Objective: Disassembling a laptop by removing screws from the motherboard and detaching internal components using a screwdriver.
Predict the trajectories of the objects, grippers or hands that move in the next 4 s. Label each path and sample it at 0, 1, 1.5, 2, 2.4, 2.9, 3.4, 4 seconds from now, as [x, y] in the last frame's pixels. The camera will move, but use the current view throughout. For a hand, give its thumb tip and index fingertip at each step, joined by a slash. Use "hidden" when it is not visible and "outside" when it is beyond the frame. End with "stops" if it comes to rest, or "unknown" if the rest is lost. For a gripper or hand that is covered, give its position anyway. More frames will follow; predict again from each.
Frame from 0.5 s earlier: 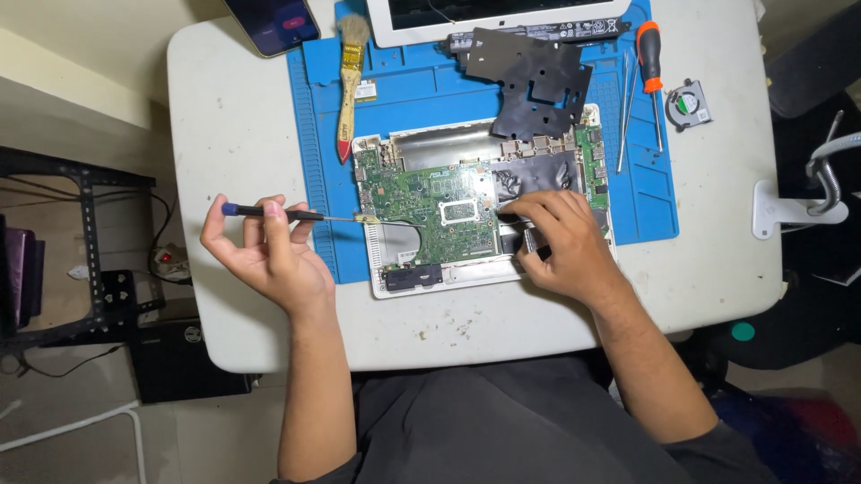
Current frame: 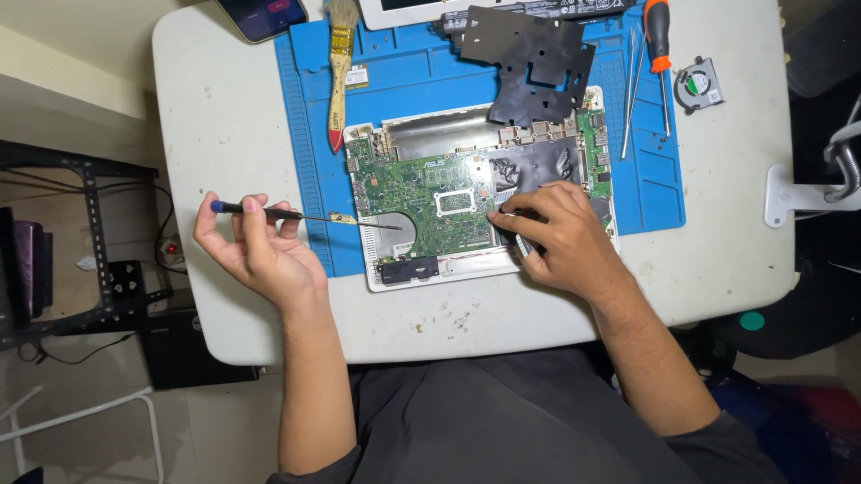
black precision screwdriver with blue cap: [273, 212] [306, 277] [370, 304] [375, 320] [321, 338] [359, 326] [384, 334] [388, 355]
short black cable with beige tape: [354, 222] [407, 265] [445, 303] [456, 315] [432, 291] [439, 287] [436, 284] [443, 284]
left hand: [246, 203]/[207, 198] [305, 271]/[244, 263] [374, 301]/[316, 281] [389, 319]/[338, 301] [313, 349]/[234, 357] [364, 332]/[298, 340] [404, 341]/[359, 362] [408, 363]/[352, 384]
right hand: [523, 237]/[495, 223] [471, 281]/[470, 252] [449, 309]/[442, 302] [460, 287]/[460, 290] [496, 260]/[493, 261] [445, 287]/[447, 291] [433, 287]/[437, 292] [460, 286]/[453, 296]

